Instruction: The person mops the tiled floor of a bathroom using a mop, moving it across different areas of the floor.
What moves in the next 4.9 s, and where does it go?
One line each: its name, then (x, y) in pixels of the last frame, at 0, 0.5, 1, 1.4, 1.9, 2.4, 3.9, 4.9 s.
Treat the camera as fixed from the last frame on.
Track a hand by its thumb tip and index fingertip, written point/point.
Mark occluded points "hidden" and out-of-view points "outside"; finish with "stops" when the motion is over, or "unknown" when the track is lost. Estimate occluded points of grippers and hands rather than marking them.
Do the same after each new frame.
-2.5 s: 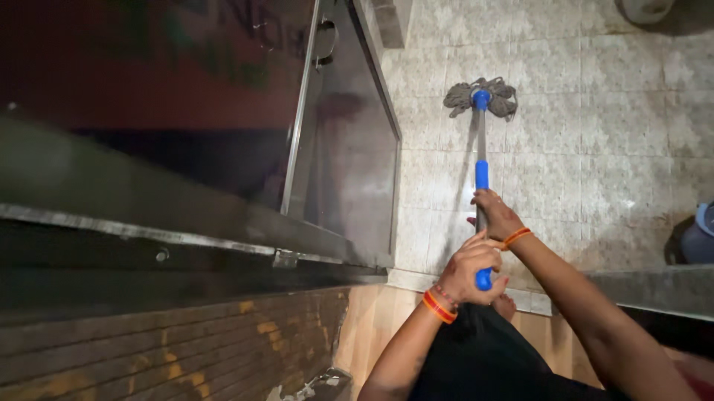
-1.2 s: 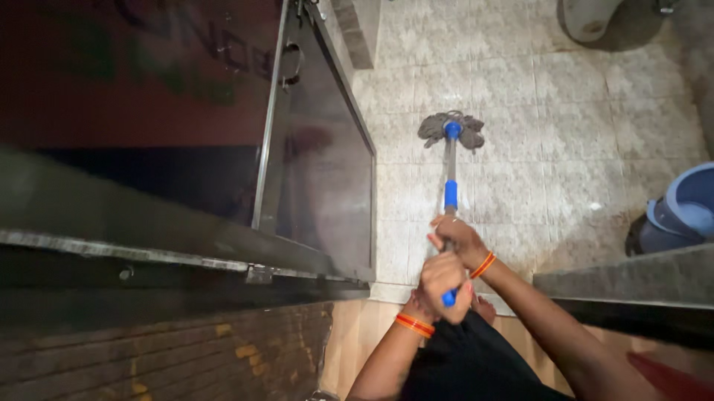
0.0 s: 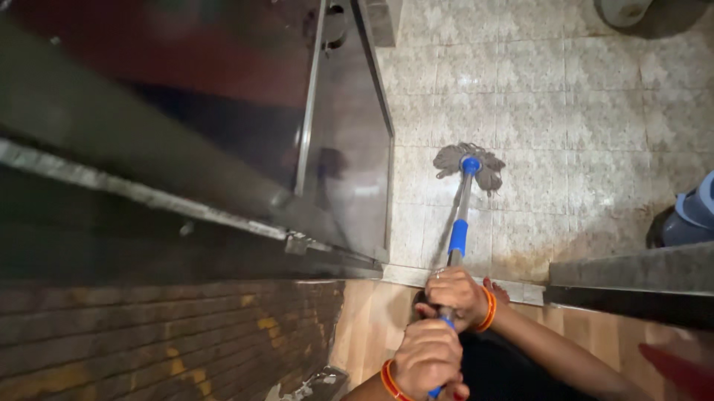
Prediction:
blue and steel mop with gray string head: (459, 236) (500, 150) (467, 214) (451, 255) (504, 164) (509, 160) (508, 155) (511, 173)
left hand: (474, 387)/(456, 372) (508, 226)/(507, 225) (467, 310)/(455, 315) outside/(433, 383) (508, 249)/(503, 251) (511, 248)/(509, 248) (491, 212)/(498, 216) (495, 250)/(497, 247)
right hand: (418, 303)/(442, 306) (476, 204)/(479, 194) (432, 277)/(446, 268) (412, 332)/(422, 318) (461, 223)/(477, 226) (487, 230)/(484, 207) (564, 313)/(537, 281) (618, 322)/(588, 290)

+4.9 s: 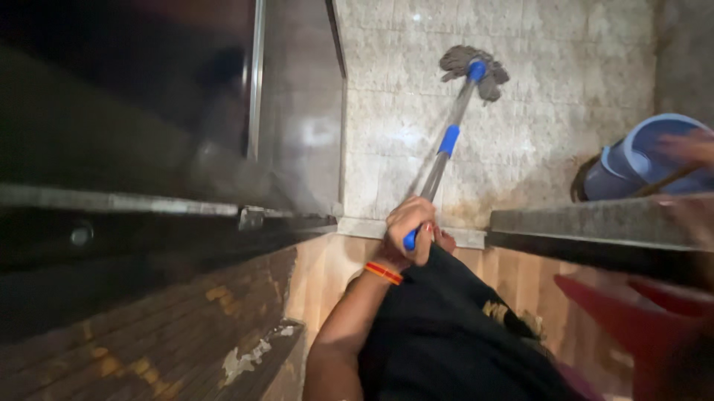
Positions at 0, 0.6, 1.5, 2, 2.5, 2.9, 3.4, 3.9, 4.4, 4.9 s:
blue and steel mop with gray string head: (448, 140) (476, 104) (455, 121) (492, 99) (402, 205) (438, 176) (503, 95) (445, 146) (416, 202) (495, 118)
left hand: (427, 224)/(429, 221) (444, 178)/(450, 181) (378, 182)/(382, 188) (448, 168)/(456, 169) (348, 309)/(354, 308) (397, 276)/(395, 272) (478, 163)/(482, 159) (397, 232)/(402, 233) (378, 330)/(377, 328) (486, 211)/(493, 205)
right hand: (540, 284)/(518, 254) (426, 308)/(412, 299) (566, 246)/(565, 251) (517, 286)/(504, 283) (534, 301)/(513, 282) (411, 239)/(402, 196) (466, 152)/(477, 122) (418, 200)/(415, 170) (386, 245)/(387, 239) (468, 159)/(465, 148)

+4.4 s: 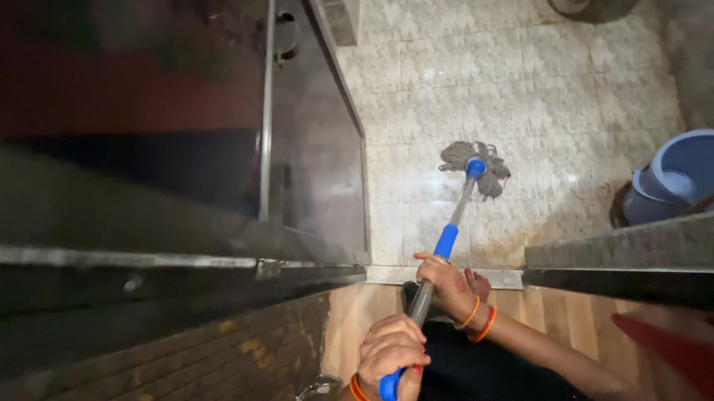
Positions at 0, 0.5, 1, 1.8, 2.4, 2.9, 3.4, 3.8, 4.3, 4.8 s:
blue and steel mop with gray string head: (446, 241) (510, 159) (498, 180) (464, 223) (523, 136) (449, 209) (416, 246) (455, 161) (478, 147) (387, 273)
left hand: (423, 360)/(422, 358) (514, 244)/(520, 238) (479, 273)/(484, 272) (440, 336)/(436, 331) (511, 214)/(519, 207) (418, 297)/(424, 292) (404, 367)/(400, 351) (466, 238)/(462, 241) (488, 233)/(492, 227) (366, 397)/(364, 388)
right hand: (423, 286)/(423, 279) (493, 198)/(488, 188) (464, 234)/(475, 212) (415, 278)/(435, 280) (498, 190)/(503, 175) (426, 249)/(418, 239) (389, 300)/(392, 302) (435, 217)/(437, 217) (465, 212)/(467, 185) (363, 342)/(366, 326)

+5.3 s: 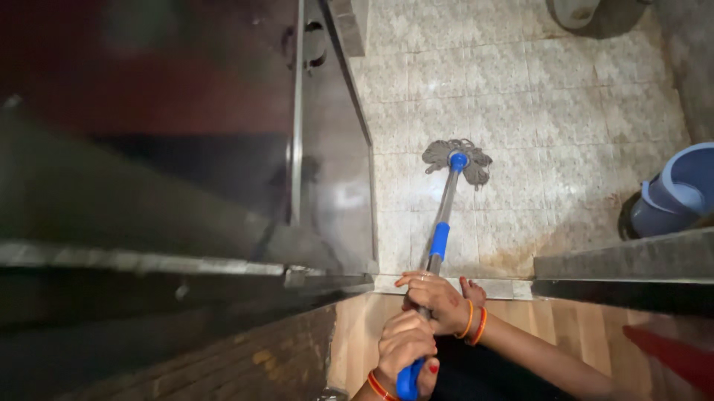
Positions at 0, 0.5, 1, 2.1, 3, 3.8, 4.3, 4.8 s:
blue and steel mop with gray string head: (440, 239) (488, 138) (478, 183) (517, 158) (539, 181) (558, 109) (618, 231) (600, 223)
left hand: (438, 358)/(431, 349) (491, 211)/(495, 205) (490, 283)/(484, 278) (507, 235)/(507, 234) (561, 286)/(564, 281) (541, 186)/(547, 183) (607, 373)/(639, 353) (564, 254)/(576, 255)
right hand: (408, 317)/(415, 307) (465, 195)/(465, 186) (458, 248)/(455, 236) (469, 218)/(485, 218) (509, 250)/(519, 249) (520, 227)/(547, 198) (592, 351)/(615, 344) (610, 345)/(616, 332)

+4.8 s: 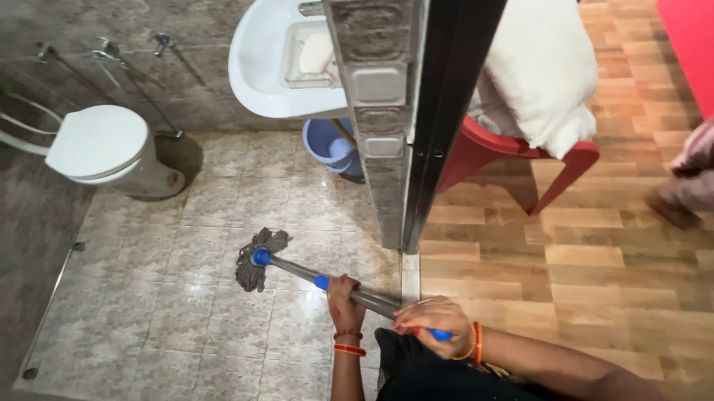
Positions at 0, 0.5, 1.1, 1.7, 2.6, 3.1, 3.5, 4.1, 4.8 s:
blue and steel mop with gray string head: (326, 283) (289, 278) (325, 320) (290, 281) (324, 310) (269, 305) (215, 301) (157, 290) (245, 278)
left hand: (357, 291)/(358, 285) (322, 285)/(320, 279) (385, 307)/(381, 309) (329, 281)/(324, 283) (416, 304)/(404, 314) (343, 287)/(337, 301) (268, 299)/(259, 291) (216, 296)/(211, 285) (310, 289)/(303, 281)
right hand: (419, 325)/(406, 326) (355, 320)/(346, 316) (448, 368)/(427, 365) (357, 314)/(350, 312) (439, 347)/(423, 345) (360, 322)/(354, 329) (283, 321)/(280, 330) (217, 340)/(204, 342) (301, 345)/(283, 348)

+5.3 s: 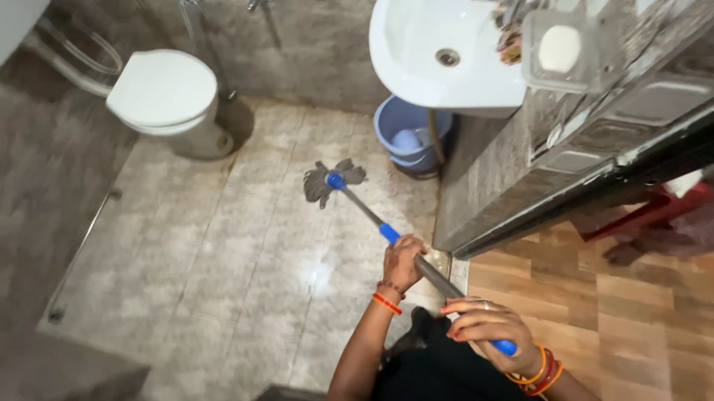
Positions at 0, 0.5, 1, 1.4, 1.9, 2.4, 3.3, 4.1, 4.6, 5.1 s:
blue and steel mop with gray string head: (390, 234) (358, 192) (374, 218) (381, 214) (356, 189) (373, 202) (384, 205) (448, 234) (373, 203) (380, 220)
left hand: (425, 262)/(424, 254) (379, 221)/(382, 214) (426, 246)/(409, 252) (428, 241)/(415, 247) (382, 223)/(380, 219) (413, 229)/(402, 234) (401, 237)/(403, 234) (468, 251)/(467, 252) (389, 229)/(393, 223) (403, 253)/(406, 242)
right hand: (468, 332)/(459, 338) (404, 272)/(395, 270) (445, 303)/(432, 295) (456, 304)/(443, 297) (395, 268)/(390, 263) (434, 286)/(432, 282) (428, 288)/(427, 279) (557, 315)/(530, 297) (423, 278)/(416, 263) (447, 308)/(438, 297)

